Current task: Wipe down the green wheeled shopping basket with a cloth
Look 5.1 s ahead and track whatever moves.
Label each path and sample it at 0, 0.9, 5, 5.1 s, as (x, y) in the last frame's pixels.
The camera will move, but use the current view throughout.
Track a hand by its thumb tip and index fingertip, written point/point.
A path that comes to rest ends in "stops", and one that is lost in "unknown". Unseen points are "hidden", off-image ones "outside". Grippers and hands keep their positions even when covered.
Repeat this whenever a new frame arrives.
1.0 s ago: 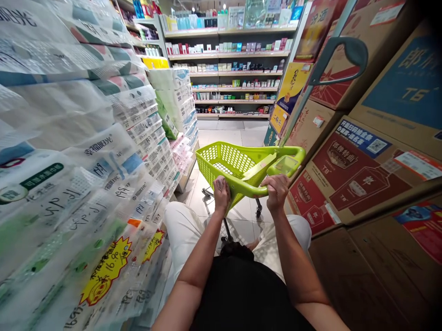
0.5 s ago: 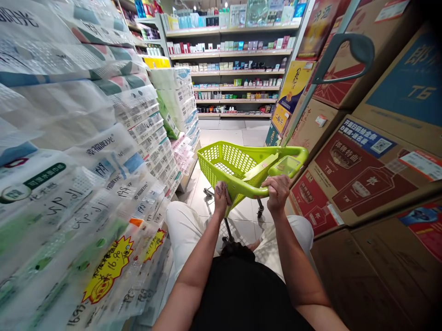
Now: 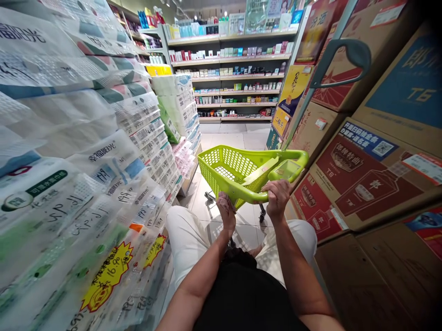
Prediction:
right hand: (270, 191)/(262, 195) (268, 191)/(261, 196) (280, 187)/(272, 190) (282, 188)/(273, 190)

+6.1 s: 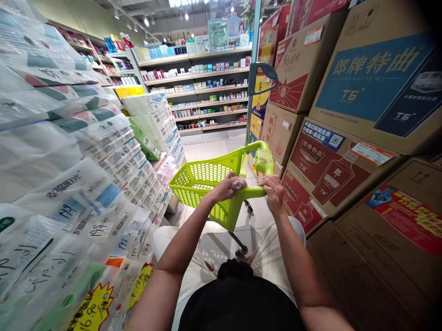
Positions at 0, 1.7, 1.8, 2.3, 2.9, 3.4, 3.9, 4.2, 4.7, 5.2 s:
pinkish cleaning cloth: (238, 183) (245, 181) (244, 184) (241, 181) (233, 191) (216, 191) (223, 195) (205, 195) (193, 200) (180, 205)
left hand: (238, 190)/(243, 187) (239, 186)/(247, 187) (236, 187)/(247, 185) (235, 187)/(246, 182) (231, 198)/(236, 187) (220, 201)/(221, 189) (219, 204)/(221, 191) (203, 205)/(206, 194) unknown
right hand: (266, 185)/(259, 190) (271, 185)/(264, 188) (271, 185)/(264, 188) (272, 184)/(265, 187) (268, 185)/(265, 187) (261, 186)/(257, 187) (264, 186)/(259, 181) (259, 188)/(256, 186) (259, 191)/(256, 189) (261, 194)/(258, 190)

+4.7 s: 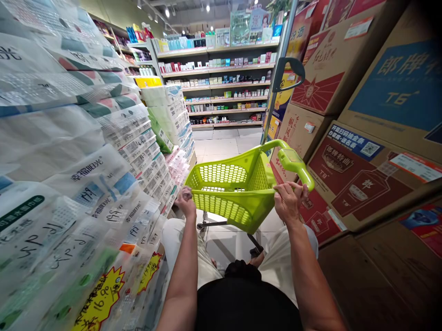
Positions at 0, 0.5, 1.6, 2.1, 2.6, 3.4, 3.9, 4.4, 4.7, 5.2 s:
pinkish cleaning cloth: (203, 196) (191, 199) (183, 204) (192, 202) (193, 207) (191, 207) (209, 204) (228, 201) (242, 198) (236, 199)
right hand: (277, 194)/(273, 192) (278, 198)/(274, 194) (275, 201)/(274, 195) (273, 202)/(272, 195) (273, 202)/(272, 195) (273, 203)/(272, 196) (274, 201)/(272, 194) (285, 202)/(282, 187) (288, 198)/(281, 187) (283, 199)/(279, 188)

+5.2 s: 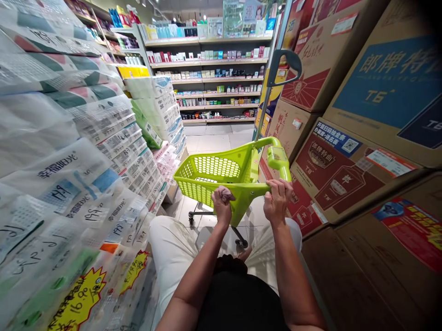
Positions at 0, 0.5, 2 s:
pinkish cleaning cloth: (224, 195) (242, 197) (227, 208)
left hand: (230, 197)/(229, 191) (241, 202)/(240, 193) (228, 208)/(227, 200)

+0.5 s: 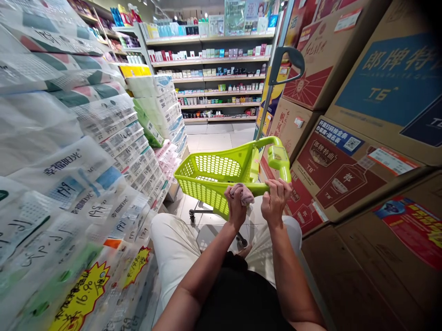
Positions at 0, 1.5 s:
pinkish cleaning cloth: (242, 195) (227, 206)
left hand: (241, 201)/(240, 191) (228, 206)/(227, 198)

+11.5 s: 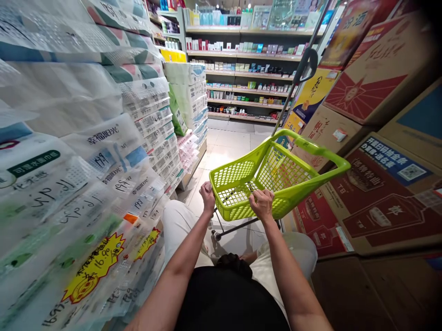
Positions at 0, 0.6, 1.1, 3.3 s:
pinkish cleaning cloth: (208, 188) (210, 186) (211, 176) (216, 201)
left hand: (213, 188)/(210, 186) (215, 187)/(217, 185) (216, 177)/(216, 176) (221, 199)/(219, 200)
right hand: (252, 194)/(254, 201) (253, 194)/(254, 201) (255, 195)/(257, 202) (259, 201)/(259, 205)

